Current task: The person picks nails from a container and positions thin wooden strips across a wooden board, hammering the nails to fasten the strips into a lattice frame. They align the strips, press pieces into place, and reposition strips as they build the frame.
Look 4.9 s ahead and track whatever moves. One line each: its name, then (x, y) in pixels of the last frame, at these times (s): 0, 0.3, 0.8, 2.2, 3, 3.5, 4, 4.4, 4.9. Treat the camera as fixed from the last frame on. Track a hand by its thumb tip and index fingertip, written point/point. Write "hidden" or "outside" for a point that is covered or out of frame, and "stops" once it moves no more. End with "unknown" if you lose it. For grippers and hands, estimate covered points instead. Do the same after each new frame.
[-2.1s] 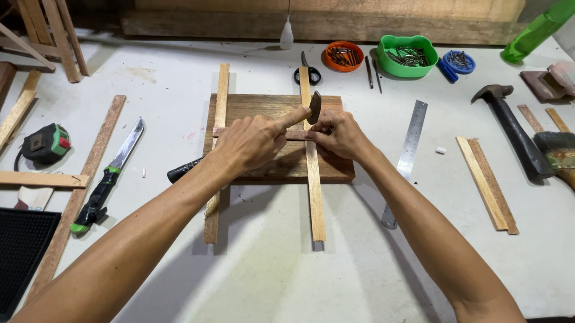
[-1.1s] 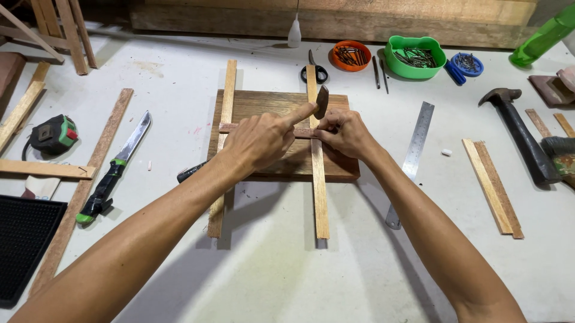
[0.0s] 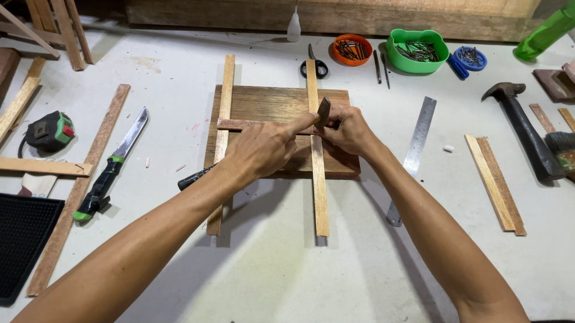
hammer with yellow and black handle: (258, 148) (257, 140) (257, 142) (255, 142) (254, 137) (266, 165) (276, 151) (272, 155) (277, 134)
left hand: (291, 136)/(314, 114) (292, 130)/(313, 103) (290, 130)/(311, 105) (288, 128)/(310, 106) (284, 126)/(303, 101) (283, 132)/(279, 111) (304, 138)/(311, 101) (291, 129)/(295, 96) (310, 123)/(313, 80)

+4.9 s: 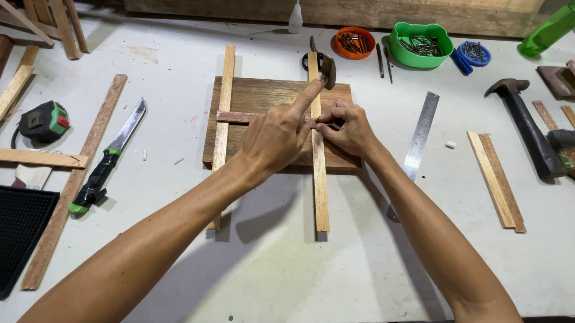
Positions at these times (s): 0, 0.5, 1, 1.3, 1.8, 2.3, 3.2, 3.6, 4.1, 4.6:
hammer with yellow and black handle: (279, 132) (273, 145) (270, 151) (267, 148) (265, 147) (260, 147) (136, 185) (125, 204) (124, 211) (123, 217)
short reddish-brown wooden strip: (268, 120) (269, 120) (267, 118) (269, 117) (271, 93) (275, 111) (268, 122) (268, 122) (268, 122) (275, 119)
left hand: (313, 121)/(317, 77) (304, 131)/(312, 98) (295, 137)/(307, 104) (294, 133)/(302, 101) (289, 132)/(299, 95) (284, 133)/(295, 96) (160, 163)/(156, 157) (146, 179)/(139, 175) (187, 164)/(172, 161) (236, 141)/(223, 127)
right hand: (316, 127)/(319, 123) (320, 127)/(320, 123) (320, 125)/(320, 122) (317, 124)/(316, 118) (320, 114)/(321, 114) (324, 113)/(323, 112) (207, 145)/(201, 128) (189, 169)/(196, 150) (216, 146)/(214, 137) (243, 119)/(245, 108)

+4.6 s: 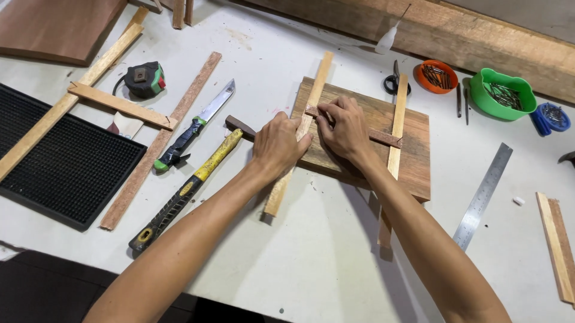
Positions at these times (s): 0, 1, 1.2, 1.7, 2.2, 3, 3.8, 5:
long pale wooden strip: (394, 159) (394, 157) (394, 157) (394, 157) (394, 157) (394, 157) (398, 159) (397, 147)
long pale wooden strip: (299, 134) (302, 129) (303, 128) (298, 129) (299, 129) (298, 128) (303, 124) (273, 97)
left hand: (311, 138)/(300, 122) (313, 131)/(305, 107) (316, 128)/(310, 110) (301, 101)/(294, 108) (309, 103)/(306, 107) (307, 129)/(304, 115) (320, 129)/(314, 116) (491, 173)/(486, 163)
right hand: (318, 119)/(321, 109) (315, 120)/(316, 109) (316, 119)/(317, 109) (314, 117)/(316, 109) (317, 116)/(320, 116) (318, 121)/(318, 116) (342, 133)/(344, 120) (542, 182)/(545, 175)

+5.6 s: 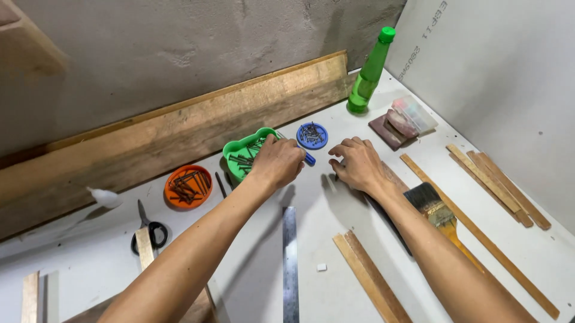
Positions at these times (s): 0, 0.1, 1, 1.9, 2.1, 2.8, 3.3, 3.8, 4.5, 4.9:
small metal nail: hidden hidden hidden (289, 151) (270, 188) outside outside outside outside outside
left hand: (300, 165)/(299, 164) (301, 147)/(296, 152) (297, 136)/(295, 136) (283, 156)/(283, 152) (262, 189)/(261, 183) outside outside outside outside outside
right hand: (333, 163)/(333, 156) (330, 152)/(331, 146) (311, 136)/(313, 136) (295, 161)/(298, 155) (276, 188)/(278, 182) outside outside outside outside outside

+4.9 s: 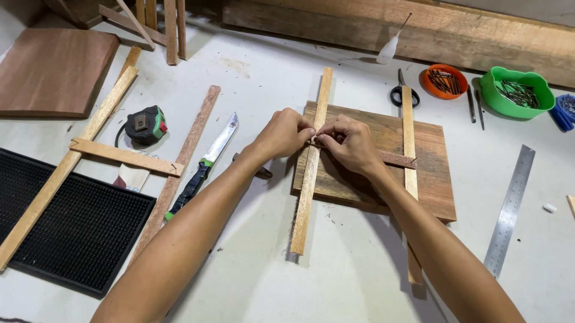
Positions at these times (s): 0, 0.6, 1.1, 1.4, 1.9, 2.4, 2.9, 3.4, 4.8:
hammer with yellow and black handle: (216, 220) (216, 220) (216, 220) (216, 220) (212, 229) (212, 219) (239, 179) (251, 171) (264, 163)
left hand: (313, 132)/(315, 132) (322, 133)/(312, 138) (318, 129)/(314, 135) (295, 140)/(296, 137) (237, 186)/(229, 174) (231, 206)/(224, 200) (272, 169)/(266, 163) (274, 150)/(276, 135) (296, 144)/(312, 100)
right hand: (321, 138)/(321, 135) (321, 139)/(320, 137) (323, 143)/(319, 136) (332, 138)/(322, 129) (249, 184)/(235, 174) (246, 184)/(234, 177) (299, 164)/(290, 140) (321, 151)/(321, 134) (314, 140)/(316, 142)

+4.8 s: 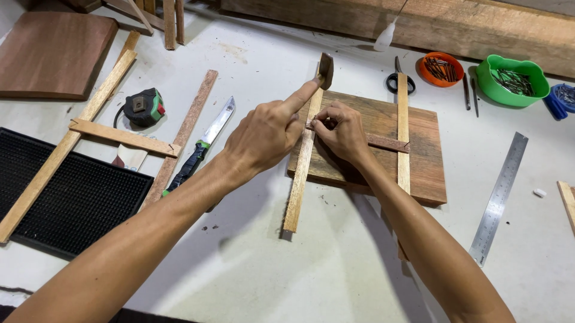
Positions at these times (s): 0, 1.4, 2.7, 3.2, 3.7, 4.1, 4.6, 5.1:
hammer with yellow and black handle: (266, 141) (279, 138) (281, 137) (270, 153) (246, 168) (244, 161) stops
left hand: (297, 121)/(314, 77) (302, 123)/(317, 77) (297, 119)/(310, 70) (286, 140)/(294, 101) (262, 145)/(268, 116) (314, 143)/(306, 126) (312, 128)/(307, 125) (320, 132)/(318, 119)
right hand: (315, 122)/(317, 124) (316, 127)/(319, 124) (316, 128)/(319, 123) (317, 129)/(319, 125) (320, 128)/(321, 126) (320, 130)/(318, 124) (319, 128)/(318, 120) (346, 137)/(352, 127)

